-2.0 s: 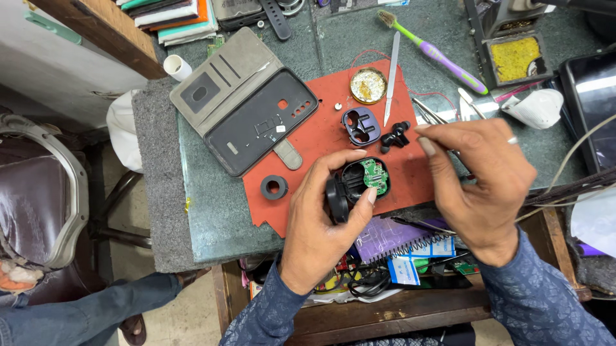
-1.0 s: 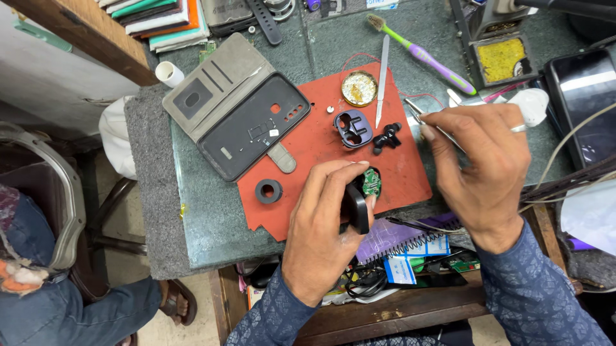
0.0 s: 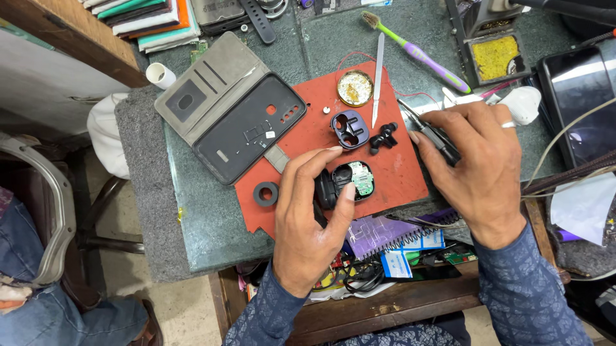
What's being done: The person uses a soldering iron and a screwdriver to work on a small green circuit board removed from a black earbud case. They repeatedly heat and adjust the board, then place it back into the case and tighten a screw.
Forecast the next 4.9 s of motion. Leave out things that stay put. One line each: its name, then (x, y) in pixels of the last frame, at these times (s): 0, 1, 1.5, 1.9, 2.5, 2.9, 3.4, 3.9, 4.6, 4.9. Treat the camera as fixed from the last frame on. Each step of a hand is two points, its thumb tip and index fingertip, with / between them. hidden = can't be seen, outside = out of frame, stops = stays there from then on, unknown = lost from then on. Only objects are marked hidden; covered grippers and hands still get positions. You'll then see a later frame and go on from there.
black earbud case with green circuit board: (346, 184) (351, 188) (346, 191) (344, 189) (345, 188) (346, 190) (347, 193) (359, 190) stops
precision screwdriver with red cap: (435, 138) (432, 141) (428, 141) (426, 144) (423, 146) (427, 158) (443, 148) (429, 118) (320, 116) (285, 119)
left hand: (350, 190)/(334, 151) (364, 209)/(361, 187) (356, 210)/(356, 190) (358, 209)/(357, 187) (359, 208)/(359, 184) (364, 213)/(358, 186) (367, 214)/(360, 186) (375, 210)/(370, 182) (373, 211)/(378, 185) (377, 211)/(380, 187)
right hand: (420, 137)/(431, 123) (422, 146)/(430, 131) (421, 146)/(430, 133) (421, 151)/(426, 131) (417, 154)/(422, 132) (423, 167)/(426, 143) (437, 155)/(445, 132) (430, 125)/(470, 77) (329, 127)/(315, 80) (301, 132)/(277, 88)

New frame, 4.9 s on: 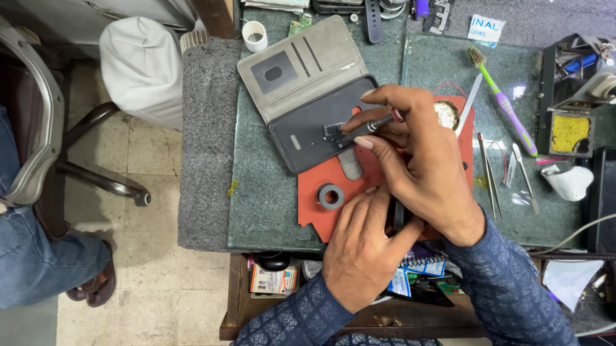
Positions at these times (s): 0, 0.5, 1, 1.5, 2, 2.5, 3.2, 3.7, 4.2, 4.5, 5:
black earbud case with green circuit board: (397, 213) (401, 208) (406, 206) (403, 205) (402, 205) (405, 204) (408, 204) (409, 203) (412, 211) stops
precision screwdriver with red cap: (370, 126) (388, 120) (495, 183) (478, 198) (475, 197) (455, 192) (456, 190) (479, 168) (374, 111) (371, 108) (450, 172)
left hand: (411, 234)/(421, 213) (406, 231)/(423, 207) (402, 225)/(420, 200) (397, 224)/(413, 201) (399, 223)/(414, 201) (398, 220)/(416, 198) (397, 220)/(421, 197) (390, 217)/(428, 193) (413, 226)/(417, 208) (408, 228)/(415, 218) (380, 224)/(360, 215)
right hand: (371, 141)/(374, 94) (385, 131)/(402, 86) (476, 180)/(547, 165) (461, 196)/(528, 185) (457, 197)/(518, 187) (461, 195)/(468, 175) (456, 189)/(464, 171) (456, 169)/(503, 130) (363, 122)/(386, 92) (359, 115)/(380, 89) (439, 170)/(486, 152)

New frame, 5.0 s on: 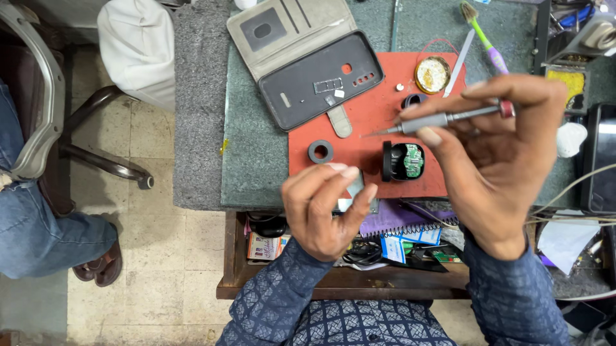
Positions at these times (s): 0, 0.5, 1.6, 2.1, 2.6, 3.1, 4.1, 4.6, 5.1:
precision screwdriver with red cap: (438, 120) (434, 164) (486, 180) (511, 182) (491, 185) (462, 181) (451, 176) (449, 180) (444, 180)
left hand: (373, 185)/(351, 173) (365, 173)/(356, 166) (394, 184)/(380, 152) (402, 183)/(422, 136) (395, 185)/(399, 138) (392, 180)/(387, 136) (405, 180)/(390, 139) stops
right hand: (428, 121)/(472, 95) (426, 169)/(476, 141) (466, 176)/(529, 163) (499, 183)/(564, 172) (481, 184)/(544, 169) (444, 180)/(491, 162) (452, 178)/(468, 154) (446, 176)/(463, 158) (459, 186)/(461, 166)

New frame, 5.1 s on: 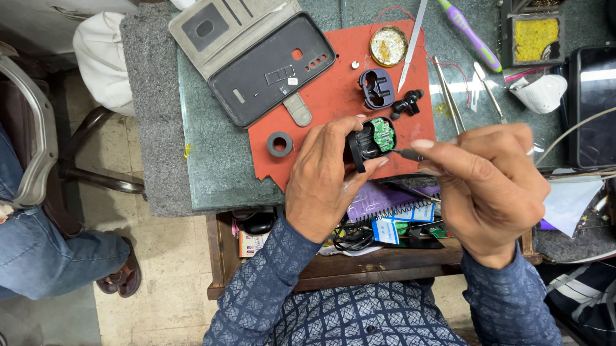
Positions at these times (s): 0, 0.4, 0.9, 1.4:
precision screwdriver with red cap: (416, 156) (484, 81) (266, 59) (264, 51)
left hand: (383, 161)/(357, 122) (388, 161)/(361, 120) (393, 160)/(357, 122) (401, 158)/(358, 115)
right hand: (435, 159)/(428, 138) (444, 93)/(479, 60) (276, 68)/(253, 38) (275, 60)/(248, 23)

